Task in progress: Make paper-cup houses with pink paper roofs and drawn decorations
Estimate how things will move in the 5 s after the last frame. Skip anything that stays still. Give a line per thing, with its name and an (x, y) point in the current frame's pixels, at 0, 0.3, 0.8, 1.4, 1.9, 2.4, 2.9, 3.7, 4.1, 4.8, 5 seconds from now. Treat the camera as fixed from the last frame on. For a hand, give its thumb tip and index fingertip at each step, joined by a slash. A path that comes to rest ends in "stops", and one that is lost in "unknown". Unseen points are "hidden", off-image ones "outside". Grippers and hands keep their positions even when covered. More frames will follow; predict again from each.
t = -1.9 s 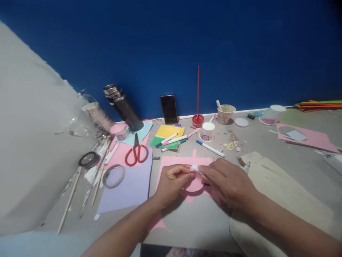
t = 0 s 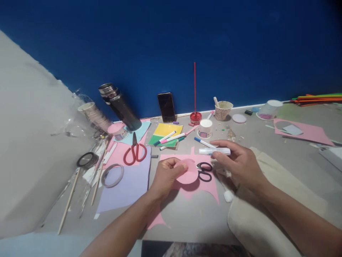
pink paper circle (cone roof): (188, 172) (188, 173) (188, 175) (191, 178) (193, 179) (195, 183) (195, 166) (197, 179) (197, 176) (193, 175) (193, 175)
white glue stick: (215, 151) (212, 157) (207, 156) (210, 169) (210, 169) (208, 172) (212, 161) stops
left hand: (190, 164)/(184, 170) (190, 165)/(184, 171) (191, 168)/(183, 171) (193, 172)/(186, 175) (193, 173)/(186, 176) (196, 173)/(192, 177) (205, 182)/(201, 161) (198, 192)/(202, 163) (199, 193)/(199, 158) (198, 174)/(192, 161) (198, 174)/(193, 162)
right hand: (213, 153)/(210, 149) (208, 157)/(208, 154) (207, 159)/(205, 159) (195, 174)/(202, 176) (197, 172)/(210, 177) (200, 177)/(209, 182) (196, 166)/(201, 169) (197, 169)/(203, 174) (200, 168)/(204, 173) (198, 167)/(202, 172) (198, 167)/(202, 171)

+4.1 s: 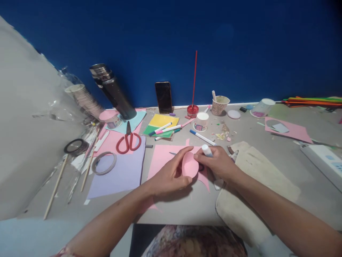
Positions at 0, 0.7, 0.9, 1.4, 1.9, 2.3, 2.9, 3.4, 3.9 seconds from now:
pink paper circle (cone roof): (190, 165) (187, 164) (187, 164) (185, 166) (185, 166) (181, 161) (183, 161) (184, 162) (188, 164)
white glue stick: (207, 151) (207, 153) (207, 153) (203, 159) (200, 161) (199, 157) (196, 167) (197, 165) (199, 163)
left hand: (192, 180)/(194, 149) (191, 163)/(186, 151) (191, 163)/(187, 152) (189, 156)/(190, 161) (197, 174)/(193, 164) (185, 169)/(186, 153) (191, 168)/(189, 157) (192, 169)/(191, 156) (183, 151)/(191, 155)
right hand: (193, 158)/(197, 162) (192, 156)/(195, 162) (192, 156)/(195, 160) (195, 162)/(199, 162) (192, 166)/(200, 164) (194, 160)/(195, 158) (191, 165)/(192, 164) stops

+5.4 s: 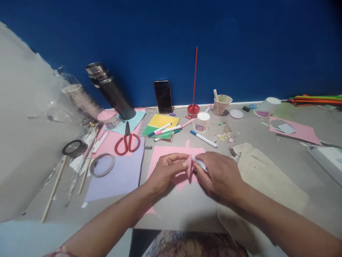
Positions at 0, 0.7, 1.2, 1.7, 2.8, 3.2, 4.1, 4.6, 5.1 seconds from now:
pink paper circle (cone roof): (189, 166) (187, 194) (188, 184) (188, 175) (190, 174) (187, 171) (175, 154) (171, 155) (176, 165)
white glue stick: (201, 165) (214, 139) (211, 140) (205, 151) (202, 162) (200, 162) (230, 117) (217, 122) hidden
left hand: (191, 164)/(192, 158) (191, 185)/(191, 166) (183, 176)/(181, 180) (182, 168)/(181, 174) (187, 167)/(185, 174) (187, 164)/(190, 165) (169, 152)/(176, 150) (171, 157)/(173, 149) (175, 159)/(181, 156)
right hand: (196, 163)/(196, 163) (207, 144)/(208, 136) (208, 145)/(208, 140) (195, 160)/(197, 157) (195, 165)/(197, 170) (193, 166)/(193, 168) (223, 119)/(221, 118) (211, 126)/(214, 122) (183, 180)/(176, 146)

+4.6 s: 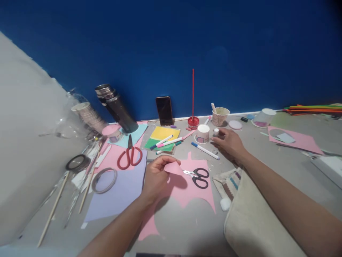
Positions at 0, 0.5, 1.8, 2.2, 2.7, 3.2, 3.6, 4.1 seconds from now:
pink paper circle (cone roof): (174, 168) (180, 179) (184, 165) (187, 172) (188, 174) (188, 179) (189, 183) (187, 182)
white glue stick: (217, 133) hidden (216, 148) stops
left hand: (174, 171)/(176, 163) (178, 173)/(184, 170) (189, 173)/(189, 166) (189, 173)/(192, 170) (192, 179)/(193, 179) (192, 178)/(190, 182) (188, 179)/(191, 179) (188, 175)/(189, 179)
right hand: (212, 138)/(214, 133) (187, 196)/(178, 160) (192, 175)/(183, 152) (189, 171)/(185, 160) (190, 172)/(186, 160) (190, 190)/(176, 170) (190, 196)/(173, 170) (190, 189)/(175, 171)

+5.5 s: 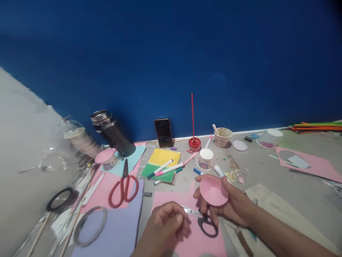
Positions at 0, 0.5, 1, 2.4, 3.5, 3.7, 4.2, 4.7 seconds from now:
pink paper circle (cone roof): (214, 191) (215, 193) (222, 197) (212, 216) stops
white paper cup with drawn decorations: (205, 159) (205, 159) (205, 159) (204, 152) (202, 172) (199, 182) (193, 199) (194, 208)
right hand: (220, 175)/(197, 180) (223, 170)/(198, 184) (221, 174)/(202, 196) (206, 229)/(198, 201) (215, 177)/(217, 186) (213, 180)/(214, 190) (209, 189)/(210, 199) (204, 188)/(206, 195)

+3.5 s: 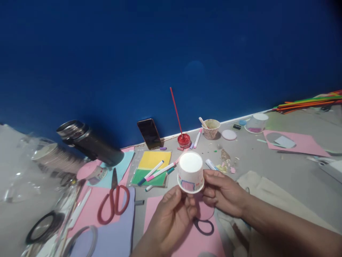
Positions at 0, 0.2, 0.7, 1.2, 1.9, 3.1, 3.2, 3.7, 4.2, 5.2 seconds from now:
white paper cup with drawn decorations: (190, 172) (189, 183) (183, 203) (185, 211) (189, 210) (194, 199) (196, 197) (195, 200) (182, 193) (159, 183)
left hand: (184, 188)/(188, 190) (183, 187)/(190, 185) (171, 181)/(193, 182) (172, 180)/(193, 184) (171, 181)/(186, 185) (168, 185)/(187, 183) (171, 185)/(189, 182) (178, 191)/(194, 188) (167, 187)/(179, 186) (147, 182)/(165, 175)
right hand: (203, 176)/(207, 184) (201, 180)/(204, 188) (198, 190)/(202, 199) (194, 189)/(198, 195) (196, 248)/(185, 195) (201, 216)/(193, 180) (204, 213)/(194, 179) (205, 218)/(194, 180) (210, 175)/(204, 163) (214, 166)/(218, 171)

